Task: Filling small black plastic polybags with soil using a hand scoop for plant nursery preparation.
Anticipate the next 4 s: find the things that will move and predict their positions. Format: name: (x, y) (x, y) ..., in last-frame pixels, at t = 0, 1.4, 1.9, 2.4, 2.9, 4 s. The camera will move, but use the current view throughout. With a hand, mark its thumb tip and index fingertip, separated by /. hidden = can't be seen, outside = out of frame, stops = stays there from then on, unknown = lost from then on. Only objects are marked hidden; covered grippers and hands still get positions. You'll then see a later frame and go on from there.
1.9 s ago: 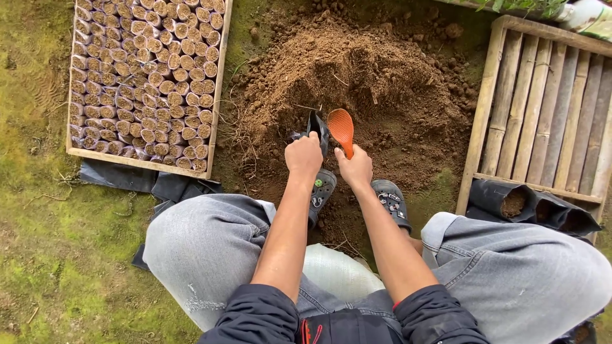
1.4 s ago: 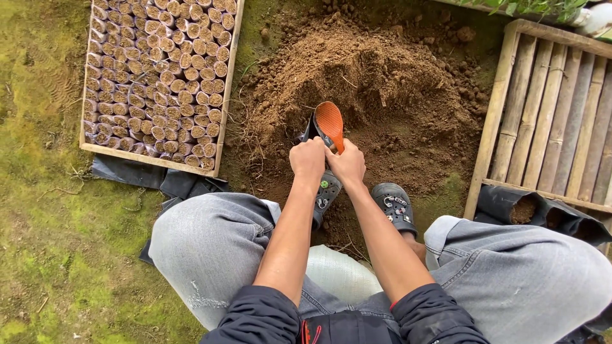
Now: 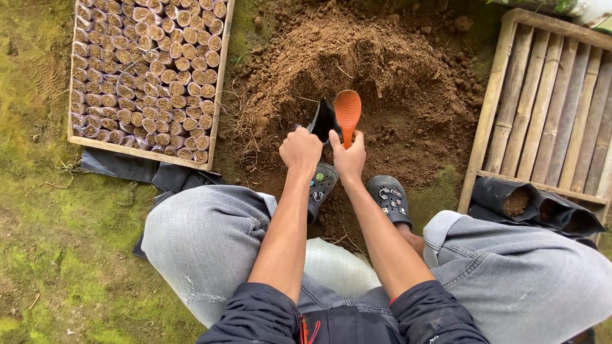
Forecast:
orange plastic scoop: (347, 114) (373, 99) (357, 128) (309, 198) (319, 200) (341, 143)
small black polybag: (323, 121) (346, 119) (317, 156) (288, 139) (265, 147) (316, 139)
left hand: (305, 136)/(304, 143) (331, 117)/(337, 91) (316, 130)/(314, 125) (256, 130)/(264, 126) (240, 125)/(256, 122) (296, 151)/(305, 131)
right hand: (332, 133)/(347, 132) (362, 127)/(365, 131) (365, 147)/(360, 143) (323, 192)/(321, 191) (325, 197)/(333, 198) (348, 145)/(352, 145)

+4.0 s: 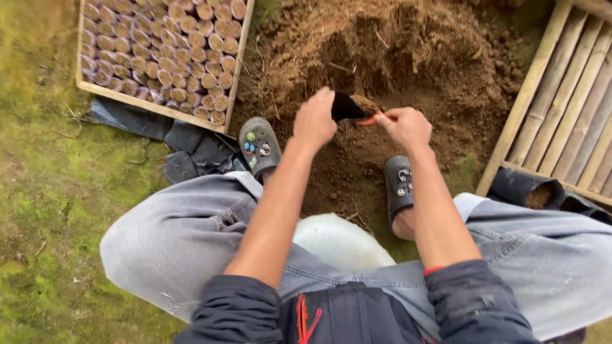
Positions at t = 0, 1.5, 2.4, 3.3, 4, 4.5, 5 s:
orange plastic scoop: (368, 115) (414, 104) (358, 101) (341, 135) (414, 83) (384, 102) (356, 106)
small black polybag: (345, 107) (338, 135) (336, 139) stops
left hand: (323, 118)/(334, 98) (325, 143)/(328, 126) (319, 137)/(327, 124) (315, 142)/(323, 119) (318, 142)/(324, 130) (321, 140)/(327, 131) (315, 140)/(329, 124)
right hand: (376, 118)/(379, 118) (412, 127)/(413, 122) (369, 113)/(367, 113) (365, 148)/(354, 140) (389, 108)/(400, 97) (382, 123)/(379, 118) (368, 120)/(366, 122)

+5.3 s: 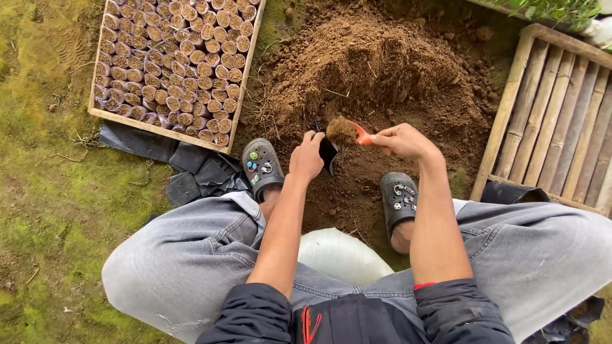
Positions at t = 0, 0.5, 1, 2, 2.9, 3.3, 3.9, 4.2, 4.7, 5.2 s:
orange plastic scoop: (352, 134) (342, 152) (393, 112) (346, 120) (343, 154) (357, 139) (355, 113) (370, 118) (344, 126) (349, 150)
left hand: (310, 156)/(322, 137) (320, 157)/(331, 135) (315, 157)/(323, 146) (312, 154)/(320, 150) (308, 158)/(318, 142) (310, 158)/(320, 141) (312, 155)/(321, 143) (313, 154)/(322, 144) (314, 154)/(321, 144) (309, 154)/(319, 140)
right hand: (370, 139)/(366, 144) (355, 162)/(354, 161) (395, 133)/(393, 126) (352, 136)/(348, 133) (362, 166)/(358, 162) (371, 164)/(367, 146) (351, 140)/(353, 125) (368, 142)/(373, 135) (353, 137)/(351, 137) (376, 159)/(370, 156)

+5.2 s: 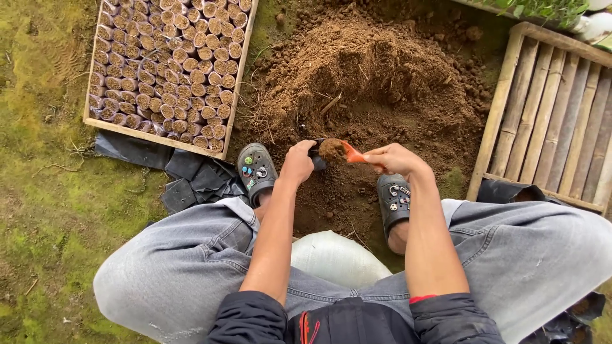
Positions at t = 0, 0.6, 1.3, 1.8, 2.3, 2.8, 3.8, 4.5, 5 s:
orange plastic scoop: (342, 151) (333, 158) (383, 115) (361, 116) (338, 120) (335, 156) (377, 119) (375, 109) (335, 120)
right hand: (369, 159)/(364, 156) (358, 182)/(346, 165) (371, 139)/(380, 125) (363, 142)/(366, 136) (351, 138)/(349, 136) (360, 162)/(353, 158) (387, 140)/(385, 133) (372, 130)/(376, 125) (347, 138)/(343, 135)

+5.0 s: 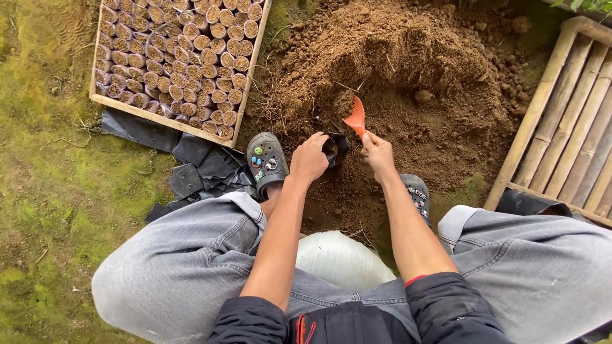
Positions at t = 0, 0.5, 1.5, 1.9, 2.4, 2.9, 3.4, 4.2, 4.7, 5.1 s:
orange plastic scoop: (354, 114) (364, 139) (373, 168) (368, 167) (368, 162) (372, 152) (417, 123) (431, 102) (388, 119) (397, 111)
left hand: (317, 154)/(327, 137) (323, 160)/(323, 135) (333, 157)/(322, 151) (329, 166)/(327, 163) (344, 175)/(346, 161) (352, 191)/(347, 169) (359, 176)/(357, 172) (308, 128)/(312, 140) (311, 127)/(314, 140) (313, 128)/(316, 140)
right hand: (365, 135)/(361, 131) (387, 155)/(380, 149) (386, 204)/(383, 181) (377, 195)/(373, 180) (379, 191)/(375, 176) (378, 178)/(376, 167) (406, 149)/(416, 140) (417, 126)/(420, 114) (389, 155)/(388, 144) (388, 149)/(387, 139)

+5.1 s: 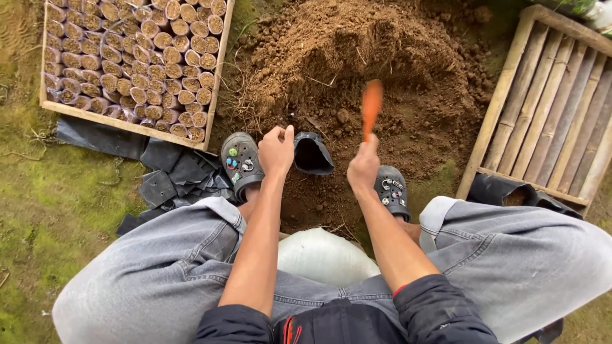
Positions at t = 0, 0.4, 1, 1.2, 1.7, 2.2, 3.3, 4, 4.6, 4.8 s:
orange plastic scoop: (371, 106) (353, 124) (378, 119) (357, 126) (467, 109) (450, 64) (362, 117) (381, 109) (387, 90) (365, 98)
right hand: (364, 145)/(363, 135) (355, 155)/(353, 153) (365, 142)/(363, 139) (357, 154)/(356, 155) (414, 116)/(409, 110) (409, 103)/(399, 104) (352, 151)/(346, 157) (370, 139)/(366, 140) (373, 118)/(375, 108) (359, 133)/(361, 119)

